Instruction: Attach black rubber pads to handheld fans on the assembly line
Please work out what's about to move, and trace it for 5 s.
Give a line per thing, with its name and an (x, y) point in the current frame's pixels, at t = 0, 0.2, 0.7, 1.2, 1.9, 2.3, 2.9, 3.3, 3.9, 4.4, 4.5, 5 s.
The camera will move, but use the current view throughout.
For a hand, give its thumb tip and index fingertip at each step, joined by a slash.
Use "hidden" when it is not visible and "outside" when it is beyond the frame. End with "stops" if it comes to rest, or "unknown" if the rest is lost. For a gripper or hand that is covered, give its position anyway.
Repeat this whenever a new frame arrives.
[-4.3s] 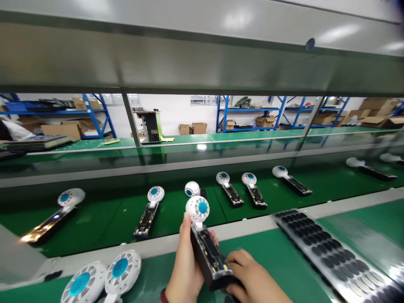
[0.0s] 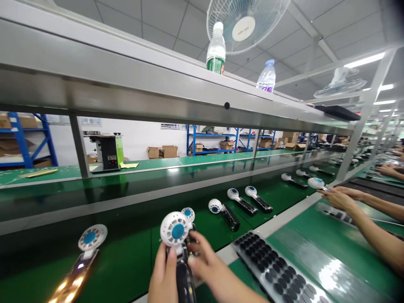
handheld fan with white head and dark handle: (180, 257) (154, 235) (216, 217) stops
handheld fan with white head and dark handle: (224, 214) (221, 210) (202, 232) outside outside outside outside outside (196, 290) (148, 237) (151, 237) (202, 217)
handheld fan with white head and dark handle: (190, 224) (190, 224) (190, 224) (190, 224) (190, 224) (190, 224) (190, 224) (190, 224) (190, 224) (244, 205) (244, 205) (187, 280)
left hand: (166, 244)/(164, 239) (151, 222)/(151, 221) (183, 221)/(183, 216) (164, 260)/(178, 271) (183, 286)/(182, 279) (184, 287)/(179, 276) (184, 286)/(177, 274) (185, 285)/(177, 276) (188, 261)/(175, 250) (146, 222)/(142, 222) (148, 222)/(143, 218) (177, 252)/(189, 258)
right hand: (188, 254)/(192, 233) (220, 215)/(224, 204) (204, 233)/(204, 227) outside outside outside outside outside outside/(196, 278) (247, 212)/(249, 209) (247, 209)/(249, 208) outside/(206, 292)

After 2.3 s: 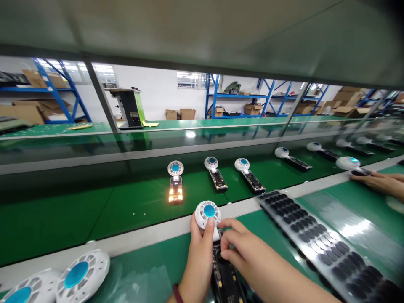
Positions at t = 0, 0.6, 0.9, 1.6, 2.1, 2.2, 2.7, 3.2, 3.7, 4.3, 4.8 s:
handheld fan with white head and dark handle: (215, 246) (216, 244) (216, 245) (225, 223) (174, 181) (177, 181) (231, 168) stops
handheld fan with white head and dark handle: (249, 175) (249, 175) (249, 175) (249, 175) (273, 165) (273, 165) (219, 215) (210, 249) (217, 251) (216, 248) (217, 247)
left hand: (211, 218)/(204, 211) (211, 218)/(202, 209) (211, 218)/(202, 210) (216, 201)/(201, 192) (172, 169)/(168, 169) (174, 169)/(169, 167) (205, 193)/(216, 199) (200, 221)/(216, 232) (204, 224)/(215, 226) stops
right hand: (228, 251)/(226, 259) (227, 252)/(226, 258) (227, 253)/(226, 258) (229, 240)/(222, 214) (274, 172)/(276, 170) (275, 170)/(276, 169) (237, 251)/(232, 225) (242, 275)/(231, 271) (234, 250)/(237, 259) (224, 251)/(227, 258) (223, 252)/(220, 257)

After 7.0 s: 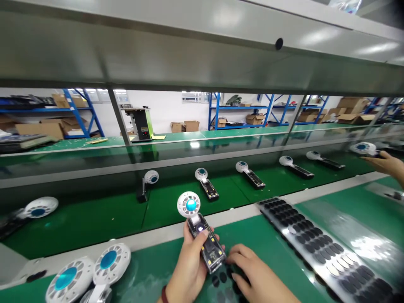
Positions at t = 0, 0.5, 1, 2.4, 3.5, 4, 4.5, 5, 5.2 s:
handheld fan with white head and dark handle: (200, 231) (205, 232) (209, 235) (209, 228) (205, 219) (183, 190) (187, 184) stops
handheld fan with white head and dark handle: (146, 184) (146, 184) (146, 184) (146, 184) (146, 184) (206, 174) (199, 189) (200, 247) (202, 249)
left hand: (207, 227)/(198, 218) (211, 234)/(201, 221) (199, 223)/(204, 218) (199, 224)/(204, 221) unknown
right hand: (238, 273)/(225, 269) (240, 278)/(231, 277) (215, 230)/(216, 236) (214, 237)/(215, 239) (206, 228)/(202, 213) (203, 181)/(205, 176) (211, 230)/(195, 224) (232, 278)/(219, 275) (234, 280)/(223, 277)

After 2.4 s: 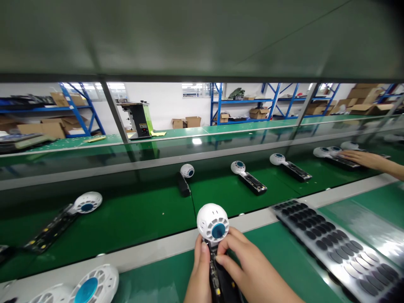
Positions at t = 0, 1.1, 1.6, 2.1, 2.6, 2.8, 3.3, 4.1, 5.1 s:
handheld fan with white head and dark handle: (217, 251) (212, 243) (184, 193) stops
handheld fan with white head and dark handle: (185, 178) (185, 178) (210, 175) (202, 197) (205, 270) (207, 275) (214, 279) (213, 269) (220, 259)
right hand: (223, 255)/(224, 261) (213, 248)/(207, 223) (207, 181)/(209, 176) (219, 248)/(199, 241) outside outside (227, 272)/(229, 283) (220, 269)/(221, 278) (228, 280)/(223, 237)

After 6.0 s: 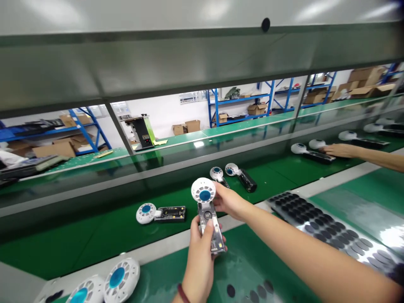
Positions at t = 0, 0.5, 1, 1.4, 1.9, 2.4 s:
handheld fan with white head and dark handle: (208, 215) (223, 241) (206, 236) (208, 236) (217, 229) (217, 230)
small black rubber pad: hidden hidden hidden (230, 249) (218, 240) (217, 241)
left hand: (210, 217)/(207, 214) (221, 244)/(204, 230) (198, 238)/(208, 240) (202, 240)/(202, 235) (207, 244)/(205, 238) (206, 245)/(205, 239)
right hand: (213, 180)/(207, 182) (226, 202)/(209, 207) (239, 296)/(226, 290) (234, 245)/(237, 252) (225, 236)/(225, 244) (224, 236)/(225, 245)

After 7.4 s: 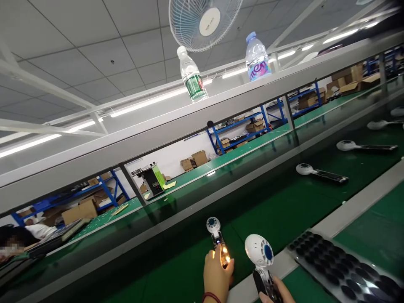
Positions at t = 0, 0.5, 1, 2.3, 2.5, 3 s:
handheld fan with white head and dark handle: (218, 242) (227, 235) (232, 232) (237, 240) stops
handheld fan with white head and dark handle: hidden hidden (274, 275) outside outside outside
left hand: (228, 260)/(221, 245) (238, 259)/(227, 239) (246, 254)/(231, 232) outside outside outside

